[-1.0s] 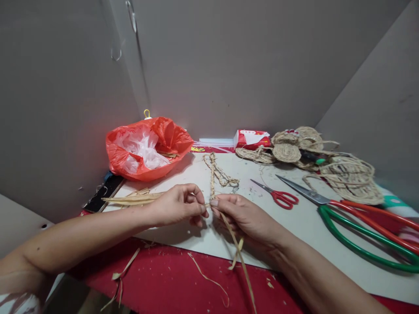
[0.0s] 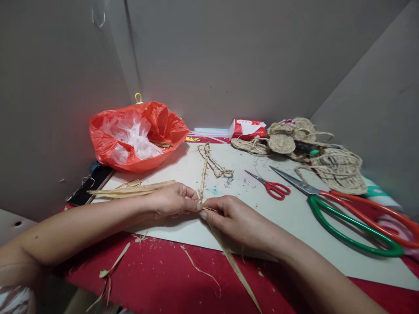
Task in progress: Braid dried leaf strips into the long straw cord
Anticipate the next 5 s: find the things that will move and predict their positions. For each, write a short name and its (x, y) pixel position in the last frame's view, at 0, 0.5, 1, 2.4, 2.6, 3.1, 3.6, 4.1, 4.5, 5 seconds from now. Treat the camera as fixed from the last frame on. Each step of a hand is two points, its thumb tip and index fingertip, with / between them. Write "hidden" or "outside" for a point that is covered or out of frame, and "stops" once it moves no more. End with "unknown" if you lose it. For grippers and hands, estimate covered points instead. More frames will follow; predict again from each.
left hand: (210, 208)/(197, 209) (204, 208)/(196, 209) (203, 210)/(194, 211) (202, 209)/(201, 215) (201, 207)/(201, 212) (208, 203)/(202, 209) (206, 195)/(195, 205) (195, 190)/(190, 196) (193, 199)/(189, 197) (201, 207)/(194, 208)
right hand: (203, 213)/(217, 224) (199, 212)/(199, 227) (199, 215)/(202, 225) (193, 206)/(206, 225) (197, 208)/(209, 223) (203, 206)/(204, 216) (200, 207)/(204, 221) stops

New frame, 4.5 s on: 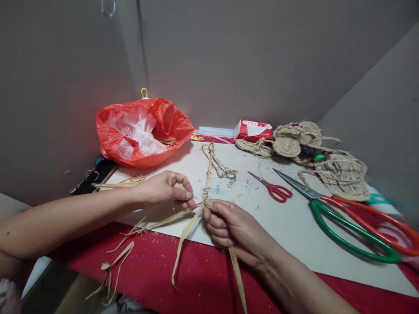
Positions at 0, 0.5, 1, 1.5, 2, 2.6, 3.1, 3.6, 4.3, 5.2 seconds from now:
left hand: (198, 197)/(193, 195) (206, 205)/(197, 206) (206, 201)/(197, 201) (204, 204)/(198, 206) (203, 218)/(209, 212) (206, 211)/(204, 219) (203, 209)/(196, 219) (204, 211)/(200, 218) (207, 209)/(204, 222) (211, 206)/(201, 220)
right hand: (203, 202)/(209, 217) (203, 202)/(209, 217) (202, 203)/(206, 218) (200, 207)/(203, 223) (200, 208)/(213, 229) (203, 205)/(206, 220) (201, 212)/(203, 227) (204, 215)/(206, 229) (201, 221)/(203, 235) (198, 202)/(204, 223)

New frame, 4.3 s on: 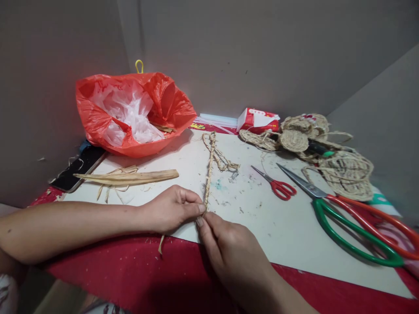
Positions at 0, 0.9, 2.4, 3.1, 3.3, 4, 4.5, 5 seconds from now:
left hand: (210, 209)/(205, 223) (216, 208)/(202, 221) (201, 212)/(205, 212) (197, 205)/(198, 220) (200, 208)/(200, 213) (198, 211)/(193, 225) (202, 212)/(191, 221) (209, 211)/(197, 226)
right hand: (201, 221)/(201, 235) (199, 201)/(204, 224) (197, 206)/(201, 220) (196, 208)/(199, 224) (196, 208)/(199, 225) (201, 214)/(201, 230) (206, 215)/(216, 233) (196, 228)/(198, 245)

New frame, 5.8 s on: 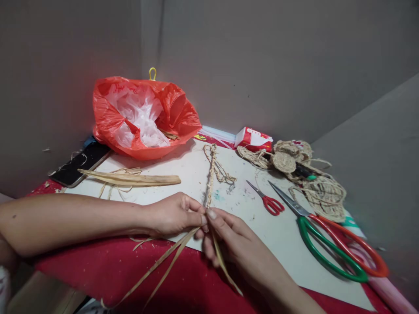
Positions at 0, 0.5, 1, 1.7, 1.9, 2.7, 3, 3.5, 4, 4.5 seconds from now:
braided straw cord: (209, 189) (210, 189) (223, 187) (225, 186) (224, 184) (224, 182) (223, 182) (223, 182) (225, 181) (229, 177)
wide dried leaf strip: (132, 180) (132, 180) (132, 180) (134, 180) (149, 173) (148, 183) (155, 189) (159, 195) (163, 199) (169, 228)
left hand: (223, 222)/(208, 236) (211, 224)/(211, 236) (179, 172)/(164, 180) (180, 170)/(173, 173) (172, 164)/(182, 161) (195, 154)/(185, 161) (191, 159)/(188, 162) (189, 165)/(184, 165) (192, 177)/(188, 181) (198, 209)/(197, 212)
right hand: (207, 209)/(205, 229) (203, 211)/(210, 236) (214, 210)/(229, 235) (212, 210)/(227, 236) (212, 209)/(224, 233) (212, 207)/(224, 231) (213, 208)/(224, 231) (215, 206)/(225, 230) (218, 206)/(229, 232) (225, 203)/(229, 230)

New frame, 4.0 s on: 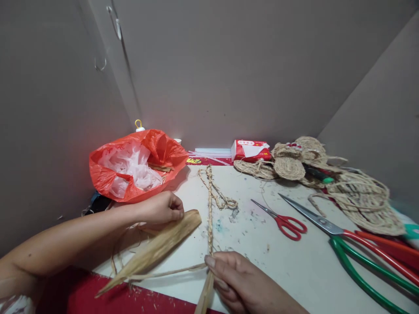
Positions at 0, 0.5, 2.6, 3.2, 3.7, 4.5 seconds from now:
wide dried leaf strip: (156, 249) (163, 287) outside stops
left hand: (183, 218)/(181, 222) (195, 254)/(195, 258) (156, 155)/(155, 160) (193, 265)/(188, 263) (189, 267)/(192, 273) (204, 264)/(201, 261)

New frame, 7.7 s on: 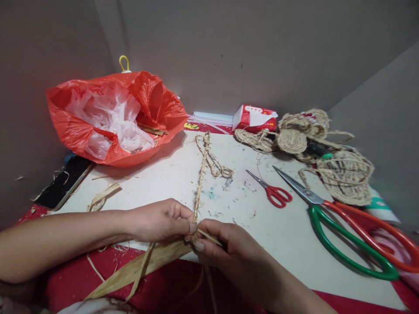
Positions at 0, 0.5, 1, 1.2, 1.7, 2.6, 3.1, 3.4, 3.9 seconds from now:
braided straw cord: (198, 192) (197, 195) (195, 197) (193, 199) (187, 202) (194, 199) (195, 199) (195, 196) (216, 190)
left hand: (209, 225)/(188, 240) (207, 230)/(193, 247) (202, 239)/(187, 244) (202, 244)/(189, 248) (199, 242)/(185, 248) (197, 244)/(190, 265) (196, 264)/(201, 260) (197, 232)/(197, 237) (174, 206)/(175, 216)
right hand: (195, 240)/(202, 254) (194, 237)/(199, 263) (192, 245)/(191, 255) (193, 258)/(185, 256) (196, 245)/(192, 236) (187, 231)/(192, 251) (185, 235)/(189, 249) (192, 239)/(191, 253) (226, 232)/(231, 246)

